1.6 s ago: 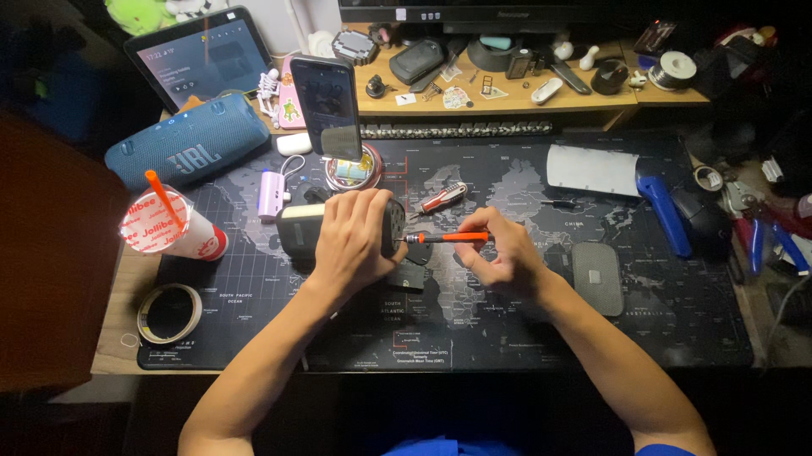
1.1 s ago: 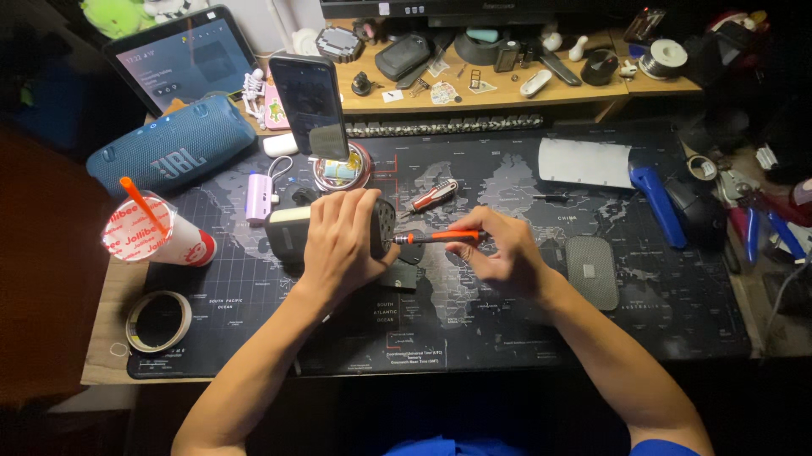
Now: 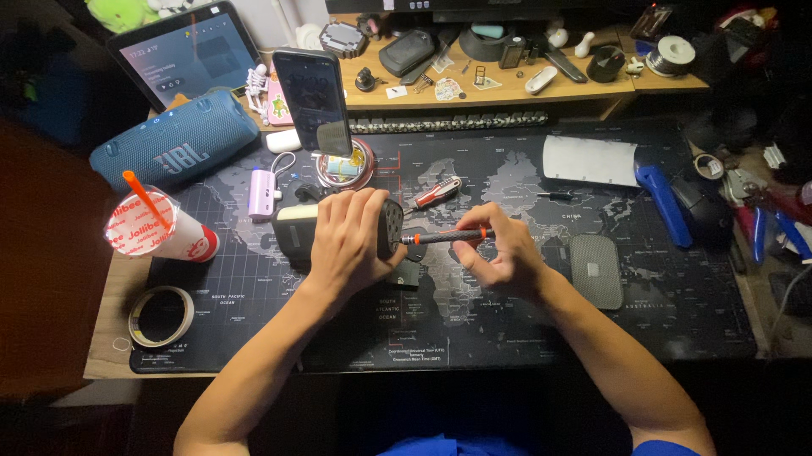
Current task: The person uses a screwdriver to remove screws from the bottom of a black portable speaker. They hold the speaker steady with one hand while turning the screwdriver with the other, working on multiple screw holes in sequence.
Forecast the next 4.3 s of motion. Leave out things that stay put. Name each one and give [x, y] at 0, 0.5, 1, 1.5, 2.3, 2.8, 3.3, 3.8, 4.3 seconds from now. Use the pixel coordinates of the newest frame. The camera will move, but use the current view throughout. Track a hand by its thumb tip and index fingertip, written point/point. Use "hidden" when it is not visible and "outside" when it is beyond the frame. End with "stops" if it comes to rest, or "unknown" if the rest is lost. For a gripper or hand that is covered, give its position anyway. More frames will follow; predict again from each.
right hand: [456, 243]/[462, 225] [451, 244]/[462, 231] [448, 245]/[468, 237] [448, 239]/[456, 221] [449, 246]/[461, 234] [449, 243]/[468, 248] [452, 247]/[459, 229] [454, 244]/[463, 231] [451, 246]/[467, 245]

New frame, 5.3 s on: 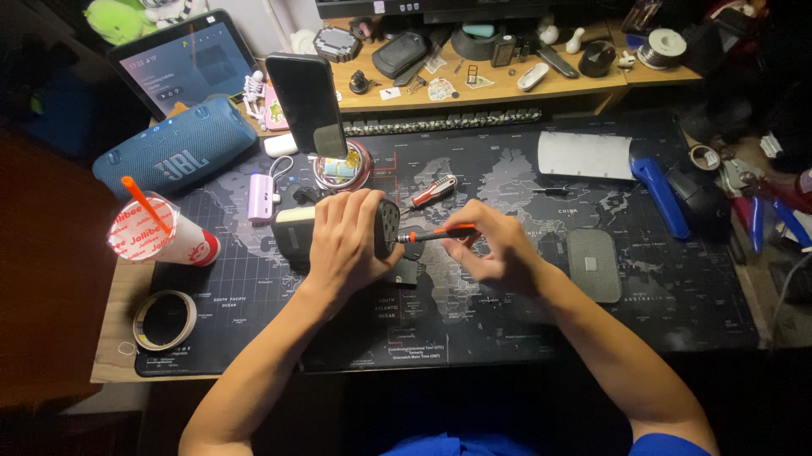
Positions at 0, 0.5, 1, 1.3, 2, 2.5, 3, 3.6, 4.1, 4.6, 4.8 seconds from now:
right hand: [441, 242]/[442, 229] [441, 243]/[446, 231] [439, 250]/[450, 235] [437, 253]/[453, 238] [441, 247]/[460, 241] [447, 244]/[453, 231] [445, 246]/[457, 238] [440, 248]/[461, 246] [442, 252]/[470, 257] [441, 241]/[454, 229] [446, 250]/[449, 226]

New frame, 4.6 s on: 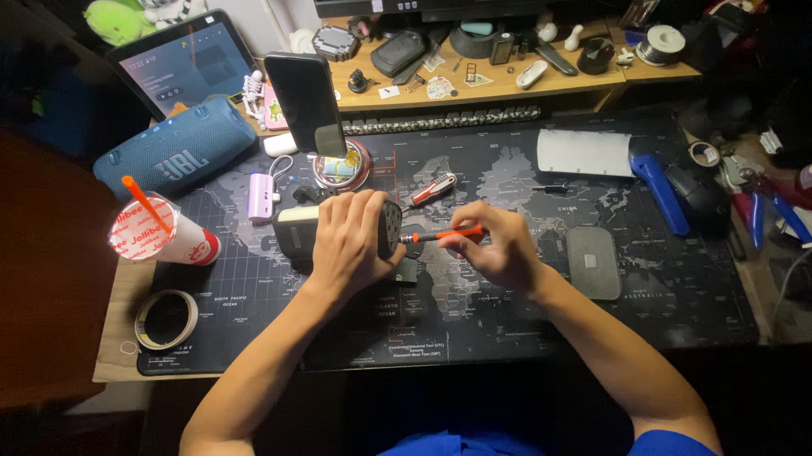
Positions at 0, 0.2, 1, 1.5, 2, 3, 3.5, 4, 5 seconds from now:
orange and black screwdriver: [443, 234] [441, 234] [440, 237] [440, 238] [441, 237] [443, 236] [447, 231] [491, 184] [461, 228]
left hand: [395, 237]/[386, 193] [393, 238]/[383, 193] [395, 237]/[384, 193] [394, 239]/[384, 194] [395, 238]/[384, 194] [396, 236]/[385, 193] [397, 239]/[385, 193] [392, 227]/[358, 184] [421, 254]/[370, 194]
right hand: [440, 238]/[453, 227] [445, 248]/[448, 224] [448, 241]/[446, 233] [447, 242]/[450, 231] [446, 242]/[451, 230] [446, 235]/[453, 232] [446, 228]/[453, 232] [507, 185]/[505, 174] [486, 228]/[511, 205]

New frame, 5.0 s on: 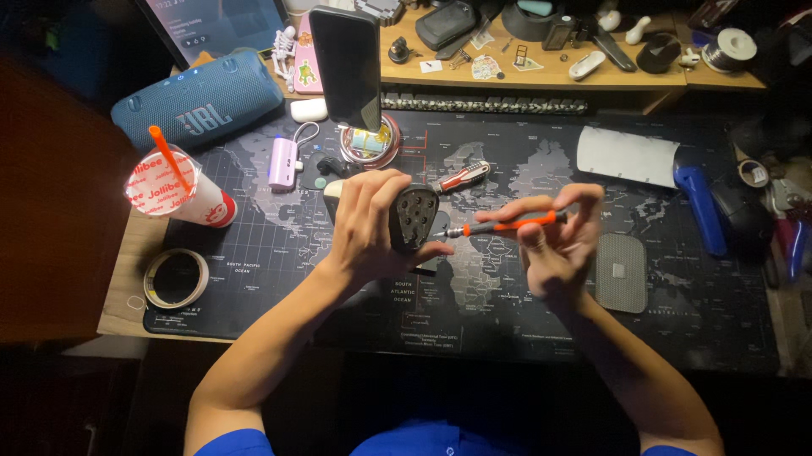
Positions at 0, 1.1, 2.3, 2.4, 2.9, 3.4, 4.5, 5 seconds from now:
orange and black screwdriver: [501, 224] [495, 228] [485, 254] [486, 255] [488, 253] [492, 244] stops
right hand: [531, 227]/[559, 206] [514, 229]/[552, 215] [487, 265]/[534, 244] [486, 264]/[531, 247] [494, 268]/[533, 247] [502, 255]/[543, 222] [493, 258]/[526, 230] [492, 256]/[515, 229]

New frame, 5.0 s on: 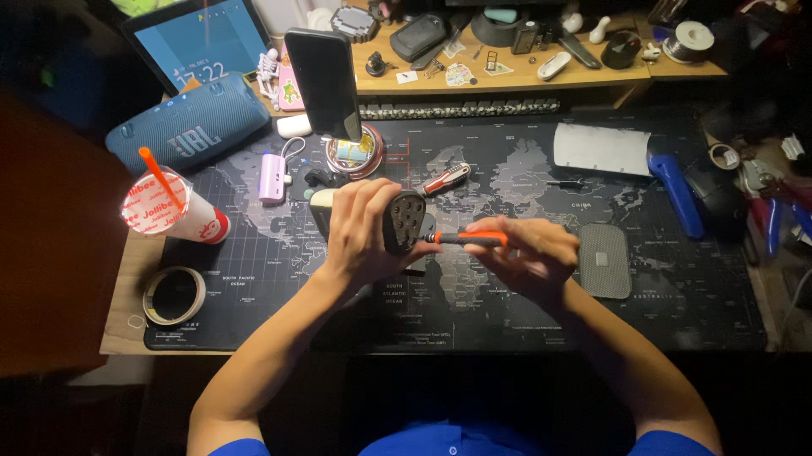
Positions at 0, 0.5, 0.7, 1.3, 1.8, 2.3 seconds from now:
orange and black screwdriver: [466, 238] [467, 252] [468, 232] [472, 212] [471, 224] [476, 222]
left hand: [442, 244]/[400, 185] [436, 242]/[392, 180] [442, 246]/[398, 183] [447, 258]/[418, 196] [448, 261]/[423, 197] [438, 244]/[422, 193]
right hand: [472, 248]/[488, 219] [467, 258]/[484, 245] [488, 240]/[506, 236] [490, 216]/[507, 214] [476, 233]/[489, 242] [470, 227]/[485, 225]

